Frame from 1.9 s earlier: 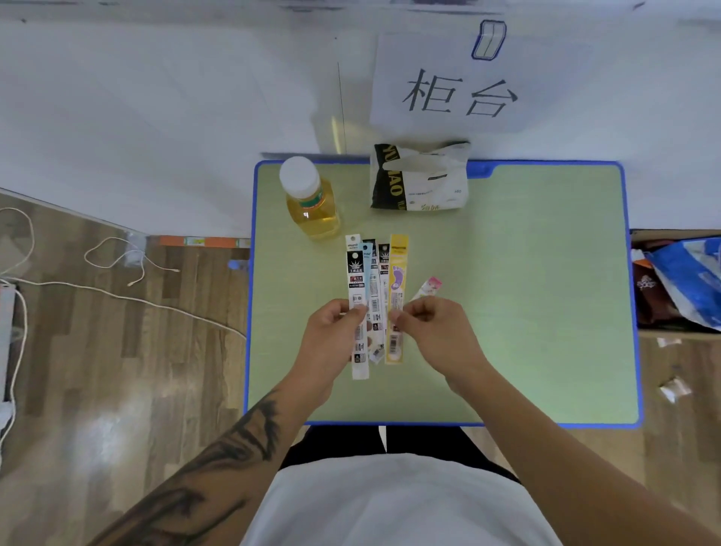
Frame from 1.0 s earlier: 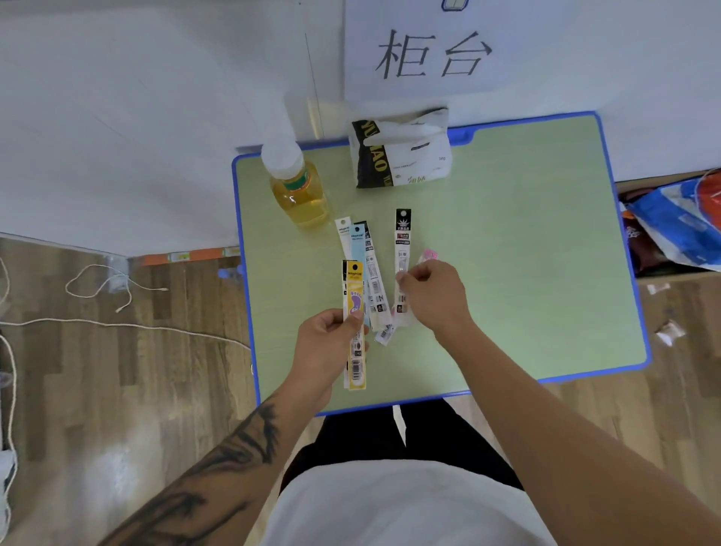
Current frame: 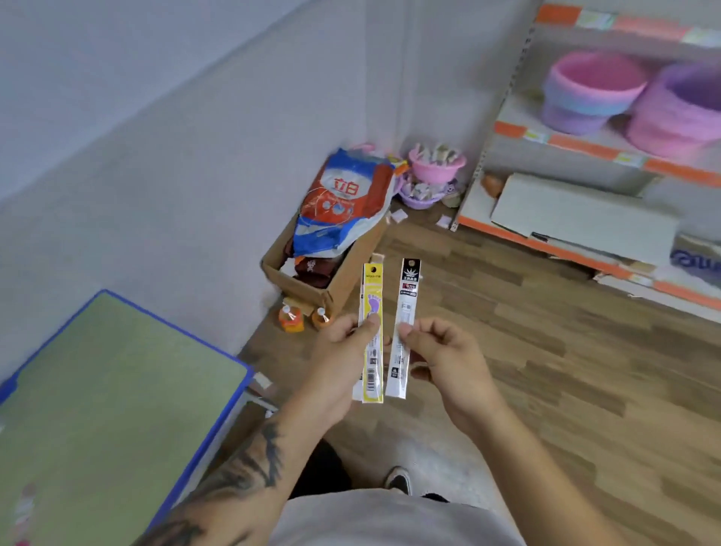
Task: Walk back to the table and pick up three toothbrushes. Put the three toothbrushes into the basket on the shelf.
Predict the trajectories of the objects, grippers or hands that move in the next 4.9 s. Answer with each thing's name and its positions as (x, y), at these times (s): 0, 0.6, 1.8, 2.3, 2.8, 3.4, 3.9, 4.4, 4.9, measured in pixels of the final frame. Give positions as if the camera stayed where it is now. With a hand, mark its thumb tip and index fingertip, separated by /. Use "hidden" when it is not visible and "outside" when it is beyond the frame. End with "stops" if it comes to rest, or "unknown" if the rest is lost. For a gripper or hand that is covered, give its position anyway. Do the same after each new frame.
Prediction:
black and white toothbrush pack: (362, 326) (508, 161) hidden outside outside outside outside outside hidden
yellow toothbrush pack: (373, 332) (511, 174) outside outside outside outside outside outside hidden
black and white toothbrush pack: (403, 328) (546, 160) outside outside hidden hidden hidden hidden hidden
left hand: (376, 319)/(385, 324) (522, 157)/(519, 174) outside outside outside outside outside outside outside
right hand: (401, 331)/(400, 339) (544, 162)/(542, 171) outside outside outside outside outside outside outside

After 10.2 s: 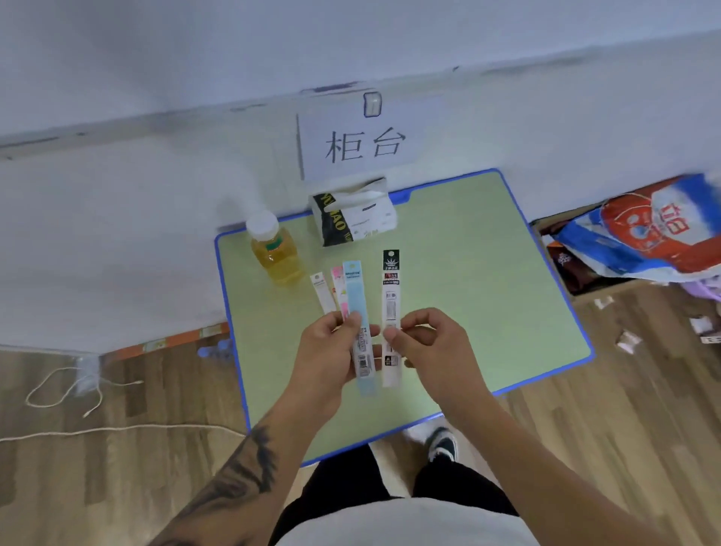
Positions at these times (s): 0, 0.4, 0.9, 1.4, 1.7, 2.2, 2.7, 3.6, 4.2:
pink toothbrush pack: (342, 315) (640, 331) outside hidden hidden hidden hidden hidden hidden
light blue toothbrush pack: (359, 328) (635, 344) outside outside outside hidden hidden hidden hidden
black and white toothbrush pack: (391, 317) (703, 352) outside outside outside hidden hidden hidden hidden
left hand: (355, 317)/(366, 320) (671, 339)/(682, 353) outside outside outside unknown
right hand: (387, 329)/(403, 332) outside outside outside outside unknown

